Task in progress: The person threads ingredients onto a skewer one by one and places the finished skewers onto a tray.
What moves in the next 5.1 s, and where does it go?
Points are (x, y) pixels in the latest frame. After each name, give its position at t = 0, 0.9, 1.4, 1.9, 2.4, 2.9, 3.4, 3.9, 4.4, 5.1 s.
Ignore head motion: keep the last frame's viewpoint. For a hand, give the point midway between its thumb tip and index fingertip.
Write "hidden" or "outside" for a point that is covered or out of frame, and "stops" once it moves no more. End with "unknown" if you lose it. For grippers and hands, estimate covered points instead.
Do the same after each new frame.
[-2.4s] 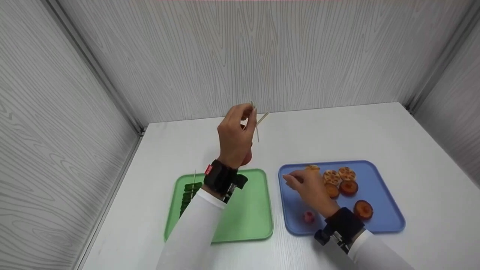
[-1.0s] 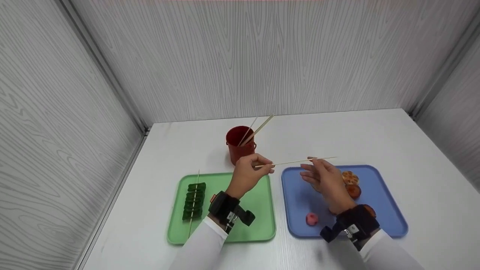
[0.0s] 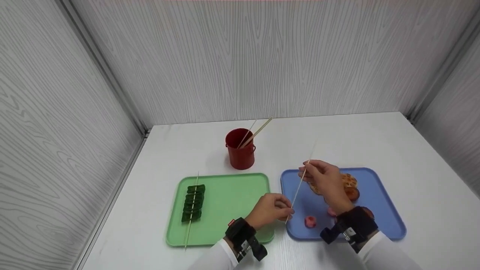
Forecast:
bamboo skewer: (301, 184) (294, 193) (294, 193) (293, 193) (293, 193) (292, 195) (296, 195) (301, 197) stops
pink shrimp ball: (311, 221) (311, 221) (311, 221) (309, 222) (305, 216) (308, 185) (318, 166) (329, 157) (331, 158) (326, 162)
left hand: (290, 206) (290, 210) (287, 212) (287, 214) (286, 214) (286, 215) (287, 216) (287, 218) (287, 219) (284, 215)
right hand: (301, 161) (299, 175) (302, 206) (304, 218) (299, 211) (301, 179) (316, 159) (330, 152) (331, 151) (326, 155)

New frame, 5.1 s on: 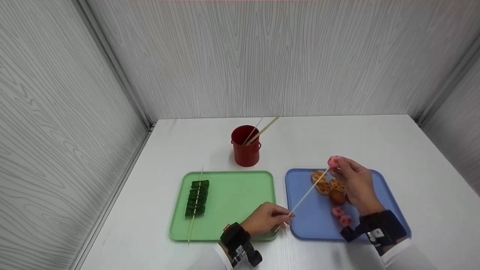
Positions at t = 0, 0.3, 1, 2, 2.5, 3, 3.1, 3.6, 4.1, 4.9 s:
pink shrimp ball: (334, 162) (323, 170) (305, 187) (294, 199) (295, 199) (294, 200) (294, 201) stops
pink shrimp ball: (337, 211) (337, 211) (337, 211) (337, 211) (337, 211) (337, 211) (337, 211) (336, 213) (332, 192) (332, 170)
right hand: (333, 155) (321, 163) (303, 179) (292, 190) (305, 186) (327, 197) (330, 201) (328, 212) (323, 188) (332, 163)

